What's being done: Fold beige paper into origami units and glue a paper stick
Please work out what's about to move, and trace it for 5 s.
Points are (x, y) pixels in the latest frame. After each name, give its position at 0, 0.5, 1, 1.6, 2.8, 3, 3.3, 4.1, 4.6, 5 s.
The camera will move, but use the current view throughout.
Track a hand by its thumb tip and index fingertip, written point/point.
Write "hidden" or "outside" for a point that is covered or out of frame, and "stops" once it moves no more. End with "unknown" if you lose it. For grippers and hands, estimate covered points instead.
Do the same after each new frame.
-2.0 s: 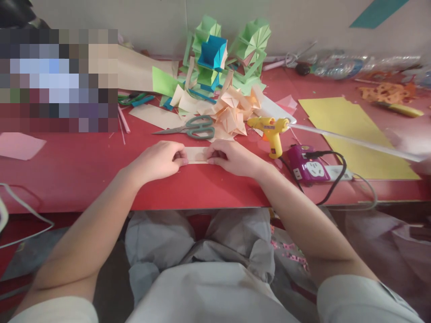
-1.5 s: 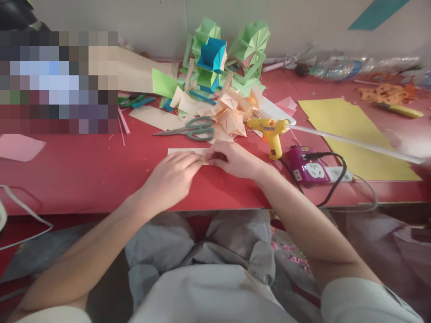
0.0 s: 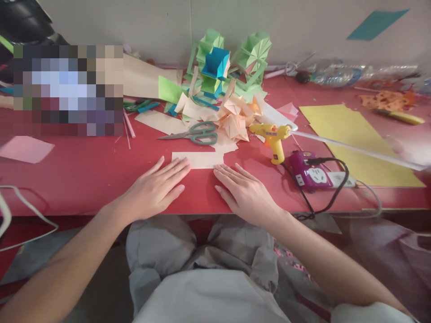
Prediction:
left hand: (183, 186)/(194, 166) (179, 168)/(188, 171) (181, 168)/(190, 169) (176, 165)/(192, 166) (183, 163)/(183, 168) (183, 162)/(182, 167) (181, 162)/(186, 167) (176, 168)/(186, 171) (176, 168)/(185, 168) (171, 167)/(184, 169)
right hand: (220, 186)/(211, 174) (217, 167)/(209, 170) (215, 167)/(211, 169) (217, 162)/(207, 165) (212, 161)/(211, 164) (212, 161)/(212, 163) (213, 160)/(209, 164) (216, 164)/(207, 168) stops

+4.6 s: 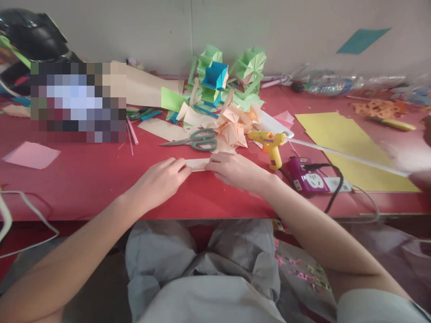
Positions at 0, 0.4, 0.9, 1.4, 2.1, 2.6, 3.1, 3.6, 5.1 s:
left hand: (177, 174)/(185, 174) (172, 172)/(185, 174) (176, 169)/(187, 172) (182, 166)/(184, 168) (179, 177)/(185, 171) (176, 173)/(184, 171) (172, 171)/(185, 170) (171, 171)/(182, 170) (182, 175)/(187, 163)
right hand: (215, 168)/(209, 172) (213, 170)/(207, 173) (213, 165)/(207, 171) (211, 165)/(208, 168) (216, 171)/(210, 173) (217, 170)/(211, 170) (219, 165)/(210, 167) (223, 163)/(210, 166) (217, 172)/(209, 163)

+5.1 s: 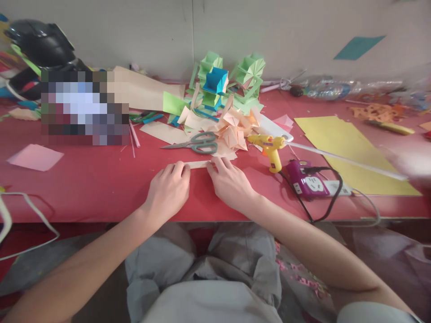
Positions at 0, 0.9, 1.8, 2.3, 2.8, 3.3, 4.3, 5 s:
beige paper strip: (198, 164) (197, 165) (199, 164) (199, 164) (199, 163) (197, 166) (195, 173) (195, 173)
yellow hot glue gun: (270, 147) (270, 147) (270, 147) (270, 147) (270, 147) (270, 147) (270, 147) (291, 142)
left hand: (183, 177)/(188, 165) (190, 180)/(193, 169) (181, 169)/(188, 170) (181, 169)/(189, 171) (187, 172)/(193, 163) (196, 182)/(196, 167) (199, 179)/(193, 168) (199, 180)/(184, 157)
right hand: (217, 175)/(209, 166) (212, 173)/(205, 167) (213, 163)/(206, 165) (213, 163)/(206, 166) (212, 166)/(207, 167) (212, 178)/(206, 172) (275, 167)/(281, 160) (277, 154)/(282, 157)

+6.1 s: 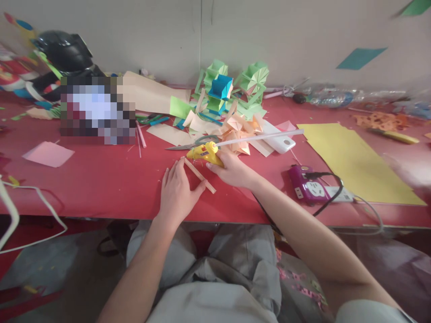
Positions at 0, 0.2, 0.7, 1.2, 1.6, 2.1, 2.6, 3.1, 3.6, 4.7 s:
yellow hot glue gun: (206, 153) (206, 153) (206, 153) (208, 155) (211, 157) (215, 160) (219, 163) (220, 165) (223, 168) (230, 174)
right hand: (207, 163)/(214, 166) (207, 163)/(213, 165) (207, 165)/(213, 166) (210, 166)/(215, 167) (214, 169)/(212, 167) (218, 171)/(221, 171) (223, 175)/(224, 174) (226, 177)/(225, 176) (228, 179)/(235, 181) (234, 184)/(242, 188)

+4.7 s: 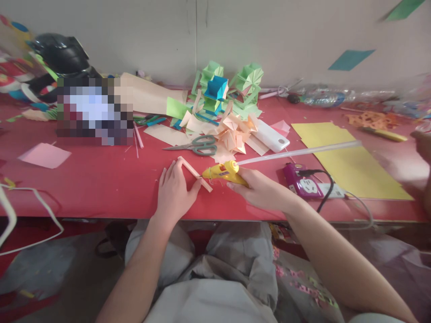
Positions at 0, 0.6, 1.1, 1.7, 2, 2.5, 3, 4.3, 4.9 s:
yellow hot glue gun: (225, 172) (226, 174) (229, 176) (232, 180) (233, 182) (234, 183) (238, 185) (274, 155) (273, 155)
right hand: (229, 182)/(237, 186) (230, 185)/(240, 189) (234, 188)/(244, 192) (237, 191)/(247, 196) (239, 192)/(250, 198) (240, 193)/(251, 199) (243, 196)/(257, 202) (265, 162)/(271, 158) (256, 185)/(254, 182)

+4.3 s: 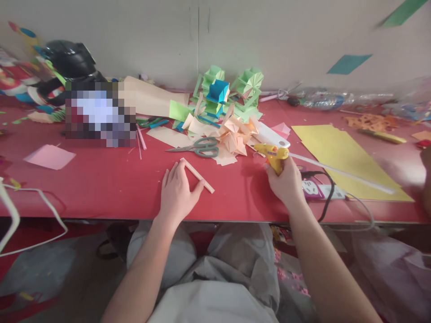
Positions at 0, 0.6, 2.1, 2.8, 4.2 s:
beige paper strip: (197, 175) (197, 175) (197, 174) (204, 177) (208, 176)
left hand: (200, 181)/(186, 161) (199, 181)/(187, 160) (197, 179)/(194, 167) (187, 175)/(194, 175) (192, 170)/(192, 179)
right hand: (265, 164)/(271, 159) (257, 186)/(255, 183) (211, 190)/(210, 195) (224, 185)/(224, 191) (229, 180)/(225, 186)

